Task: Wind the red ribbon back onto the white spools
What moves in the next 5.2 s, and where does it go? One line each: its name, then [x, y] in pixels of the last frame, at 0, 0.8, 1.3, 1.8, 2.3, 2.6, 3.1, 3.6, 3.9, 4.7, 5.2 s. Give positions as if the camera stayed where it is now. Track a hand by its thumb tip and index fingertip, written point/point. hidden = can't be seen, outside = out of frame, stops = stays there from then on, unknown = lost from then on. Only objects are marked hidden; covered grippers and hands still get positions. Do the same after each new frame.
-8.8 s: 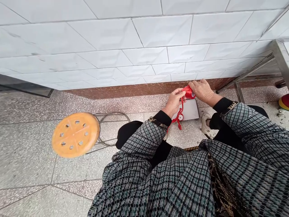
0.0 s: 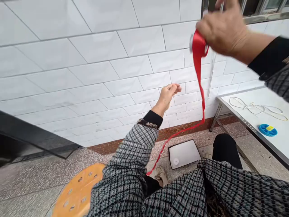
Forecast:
white spool of red ribbon: [200, 44] [173, 108] [173, 108] [174, 109] stops
left hand: [177, 84]/[179, 88] [171, 110]/[171, 113] [170, 109]/[170, 112] [172, 111]/[172, 114] [173, 112]/[172, 111] [173, 112]/[172, 110] [172, 112]/[171, 110] [171, 111]/[171, 112] [170, 113]/[170, 114] [171, 117]/[171, 116] [171, 115]/[171, 116]
right hand: [210, 20]/[201, 37] [177, 104]/[175, 104] [175, 109]/[174, 110] [174, 111]/[174, 111] [173, 113]/[173, 113] [172, 113]/[172, 113] [170, 113]/[170, 114] [174, 111]/[173, 111] [176, 110]/[176, 110] [174, 112]/[173, 112] [173, 113]/[172, 113]

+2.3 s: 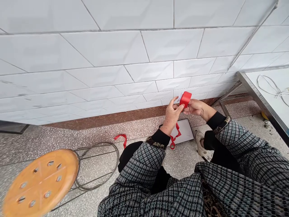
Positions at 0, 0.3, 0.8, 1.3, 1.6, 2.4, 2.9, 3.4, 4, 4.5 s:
white spool of red ribbon: [185, 99] [184, 100] [180, 101] [179, 103] [183, 99] [183, 98] [183, 100] [183, 101] [179, 104] [185, 99]
left hand: [184, 104]/[179, 98] [184, 105]/[179, 97] [183, 105]/[178, 96] [182, 104]/[178, 103] [177, 106]/[177, 108] [178, 116]/[179, 114] [178, 109]/[177, 112] [180, 109]/[173, 96] [178, 108]/[176, 99] [180, 110]/[179, 111]
right hand: [181, 103]/[182, 104] [180, 104]/[180, 105] [176, 104]/[177, 106] [183, 100]/[182, 97] [187, 97]/[186, 95] [183, 100]/[181, 101] [180, 103]/[179, 105] [176, 105]/[177, 108] [184, 102]/[183, 97] [189, 95]/[189, 93]

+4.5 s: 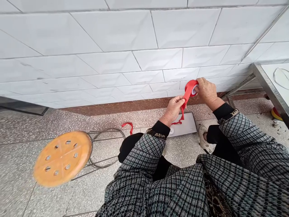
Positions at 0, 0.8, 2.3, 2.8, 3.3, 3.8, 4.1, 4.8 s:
white spool of red ribbon: [192, 89] [189, 91] [188, 94] [190, 92] [184, 94] [179, 104] [179, 108] [182, 112]
left hand: [187, 99]/[185, 100] [177, 89]/[175, 98] [185, 101]/[181, 95] [179, 102]/[177, 100] [187, 98]/[182, 94] [180, 108]/[178, 104] [179, 113]/[179, 107] [180, 117]/[180, 111]
right hand: [197, 85]/[196, 83] [187, 91]/[189, 93] [184, 93]/[184, 91] [191, 92]/[190, 88] unknown

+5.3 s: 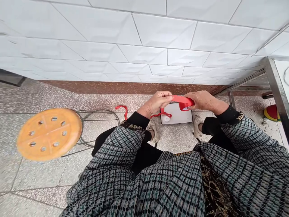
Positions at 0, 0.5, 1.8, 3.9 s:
white spool of red ribbon: [186, 104] [185, 100] [183, 93] [171, 104]
left hand: [175, 98]/[170, 101] [171, 95]/[165, 98] [180, 99]/[176, 102] unknown
right hand: [186, 107]/[184, 101] [185, 104]/[185, 97] [182, 92]/[182, 89] [170, 101]/[171, 97]

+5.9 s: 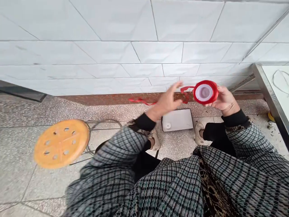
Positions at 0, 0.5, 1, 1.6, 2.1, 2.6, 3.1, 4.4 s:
white spool of red ribbon: [205, 92] [213, 82] [184, 111] [181, 116] [179, 116] [179, 105] [181, 98] [180, 101]
right hand: [213, 87]/[204, 86] [222, 80]/[211, 76] [185, 107]/[176, 99] [180, 114]/[174, 106] [177, 113]/[170, 109] [179, 100]/[175, 100] [180, 92]/[180, 92] [179, 92]/[180, 95]

